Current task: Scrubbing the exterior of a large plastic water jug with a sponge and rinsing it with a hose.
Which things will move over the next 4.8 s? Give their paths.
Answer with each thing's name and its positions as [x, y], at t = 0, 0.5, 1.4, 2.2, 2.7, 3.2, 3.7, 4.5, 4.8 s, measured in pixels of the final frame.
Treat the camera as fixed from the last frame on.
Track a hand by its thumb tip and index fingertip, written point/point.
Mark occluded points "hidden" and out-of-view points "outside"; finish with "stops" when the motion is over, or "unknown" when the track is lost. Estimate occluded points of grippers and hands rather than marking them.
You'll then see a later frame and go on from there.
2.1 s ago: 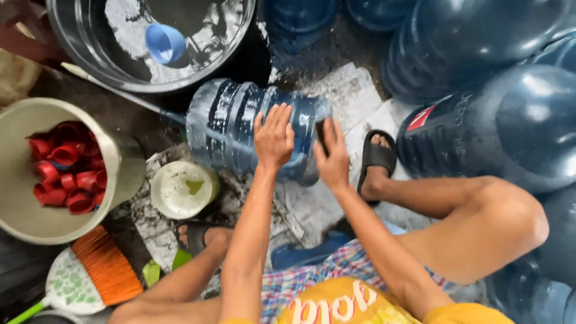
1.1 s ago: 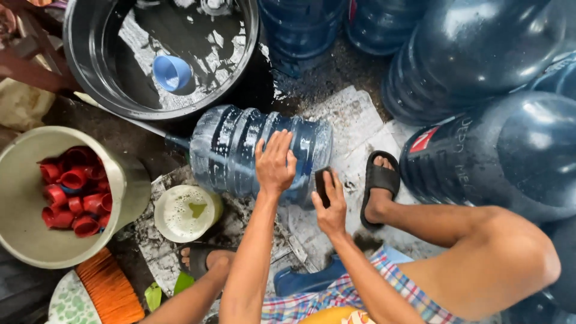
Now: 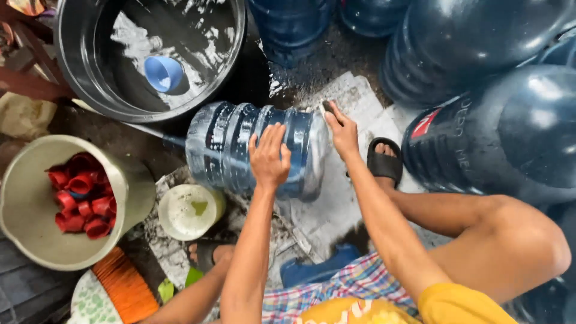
large blue plastic water jug: [252, 149] [251, 151] [260, 146] [266, 156] [272, 150] [270, 161] [264, 153] [262, 147] [263, 140]
small black scrub brush: [328, 108] [317, 165] [326, 176] [349, 159] [355, 151] [353, 144] [326, 115] [315, 96] [321, 156]
long white-handled bottle brush: [153, 132] [153, 132] [151, 138] [162, 150] [169, 134] [164, 150] stops
left hand: [283, 144]/[284, 125] [284, 144]/[284, 127] [206, 151]/[185, 147] [188, 151]/[193, 153] [200, 138]/[207, 140] [195, 150]/[197, 150] [281, 144]/[265, 126] [276, 132]/[269, 115] [277, 132]/[271, 114]
right hand: [326, 114]/[330, 103] [308, 168]/[321, 150] [315, 185]/[333, 158] [347, 152]/[349, 145] [351, 143]/[357, 134] [349, 119]/[353, 124] [317, 123]/[330, 98] [310, 105]/[317, 80] [314, 161]/[324, 136]

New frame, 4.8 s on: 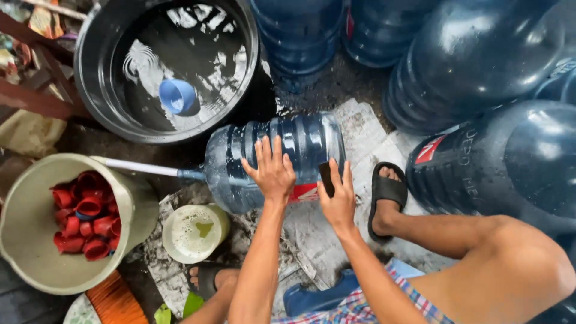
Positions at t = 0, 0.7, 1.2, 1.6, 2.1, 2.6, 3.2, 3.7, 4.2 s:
small black scrub brush: [327, 178] [341, 174] [343, 126] [353, 153] [356, 193] [355, 190] [348, 185] [344, 175] [342, 187]
left hand: [284, 154]/[278, 137] [283, 164]/[277, 144] [286, 165]/[278, 145] [289, 168]/[280, 147] [290, 166]/[280, 145] [289, 166]/[278, 144] [283, 153]/[273, 134] stops
right hand: [320, 183]/[331, 159] [330, 179]/[349, 160] [333, 134]/[343, 114] [346, 154]/[358, 137] [351, 191]/[361, 181] [350, 187]/[362, 177] [342, 181]/[360, 176] [339, 176]/[361, 173] [344, 187]/[361, 192]

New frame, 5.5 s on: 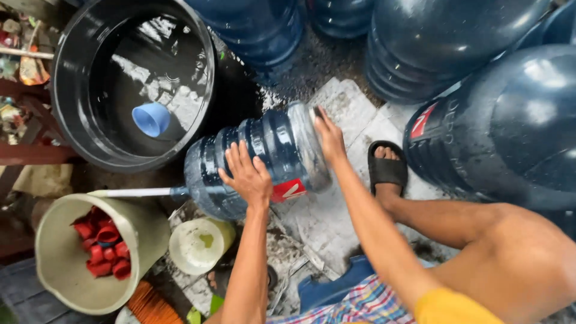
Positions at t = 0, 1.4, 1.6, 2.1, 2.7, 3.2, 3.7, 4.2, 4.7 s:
large blue plastic water jug: [255, 162] [247, 175] [252, 168] [258, 164] [257, 166] [262, 166] [265, 166] stops
small black scrub brush: [317, 117] [283, 184] [281, 138] [292, 174] [289, 180] [276, 180] [256, 164] [258, 150] [256, 140]
left hand: [257, 158]/[242, 142] [263, 180]/[254, 163] [269, 184]/[258, 164] [261, 166]/[252, 145] [247, 156]/[236, 141] [237, 147]/[232, 134] [225, 147]/[215, 134] stops
right hand: [315, 124]/[318, 114] [286, 189]/[272, 168] [282, 153]/[272, 124] [292, 186]/[281, 155] [294, 173]/[267, 163] [286, 179]/[261, 168] [265, 171]/[245, 163] [266, 167]/[252, 147] [264, 149]/[252, 131]

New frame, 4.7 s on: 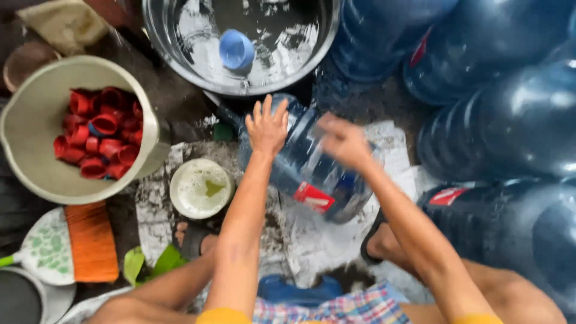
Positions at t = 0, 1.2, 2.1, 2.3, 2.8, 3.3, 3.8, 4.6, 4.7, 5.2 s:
large blue plastic water jug: [308, 158] [305, 149] [316, 156] [322, 158] [333, 165] [330, 150] [316, 138] stops
small black scrub brush: [322, 131] [358, 137] [393, 165] [405, 164] [412, 176] [376, 172] [370, 159] [194, 170] [201, 169] hidden
long white-handled bottle brush: [214, 99] [214, 99] [209, 117] [212, 124] [219, 92] [353, 72] [369, 97] stops
left hand: [285, 114]/[284, 103] [277, 119]/[270, 101] [238, 118]/[241, 118] [233, 115]/[242, 115] [239, 87]/[237, 92] [338, 77]/[331, 64] [328, 153]/[294, 124] [199, 166]/[190, 164] [206, 170]/[200, 165] [191, 148]/[202, 154]
right hand: [324, 143]/[324, 121] [346, 149]/[359, 126] [378, 169]/[404, 151] [391, 161]/[417, 146] [398, 173]/[426, 161] [378, 172]/[381, 162] [356, 170]/[381, 143] [311, 110]/[329, 92] [315, 109]/[333, 98] [315, 114]/[334, 100]

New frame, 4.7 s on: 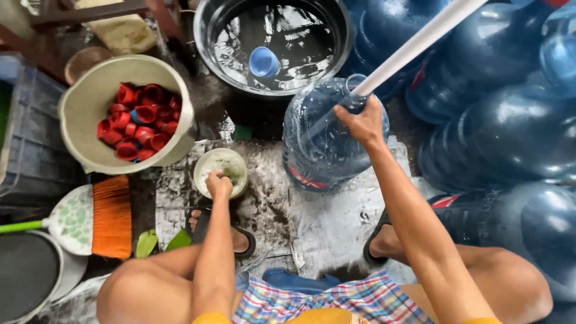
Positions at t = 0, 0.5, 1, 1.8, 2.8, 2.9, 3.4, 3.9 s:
large blue plastic water jug: [333, 135] [334, 134] [336, 129] [366, 143] [376, 129] [374, 133] [366, 136] [364, 131]
small blue plastic cup: [264, 62] [264, 62] [264, 62] [264, 62] [348, 37] [392, 13] outside [333, 57]
left hand: [225, 175]/[221, 171] [220, 148]/[228, 154] [321, 128]/[305, 105] [248, 91]/[254, 101] [319, 68]/[313, 67] [348, 57]/[334, 46] [360, 43]/[355, 8] [298, 78]/[294, 56]
right hand: [333, 110]/[347, 103] [332, 113]/[348, 105] [334, 114]/[351, 90] [391, 99]/[403, 84] [378, 75]/[396, 63] [370, 74]/[388, 61] [354, 81]/[388, 49] [360, 81]/[368, 76]

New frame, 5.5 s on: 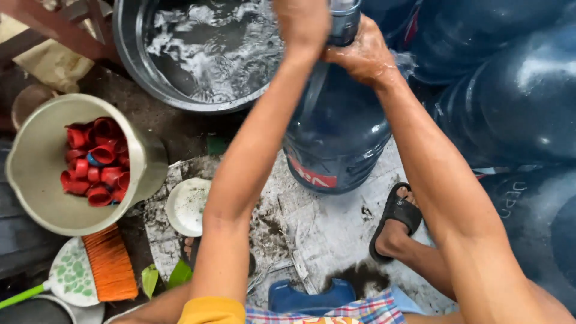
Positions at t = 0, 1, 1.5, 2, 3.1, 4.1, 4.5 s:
large blue plastic water jug: [338, 121] [338, 111] [330, 129] [329, 128] [340, 143] [333, 137] [327, 138]
long white-handled bottle brush: [317, 81] [317, 81] [317, 81] [317, 81] [402, 18] [407, 19] [409, 19]
small blue plastic cup: hidden outside outside [248, 162] hidden hidden hidden
left hand: outside [294, 20]/[297, 4] [323, 20]/outside [248, 175]/[235, 165] [442, 52]/[419, 59] [403, 46]/[393, 40] [401, 52]/[406, 41]
right hand: [321, 52]/[327, 31] [332, 43]/[350, 13] [323, 81]/[344, 32] [325, 80]/[337, 63] [327, 115]/[340, 105] [319, 140]/[328, 123] [316, 125]/[328, 113]

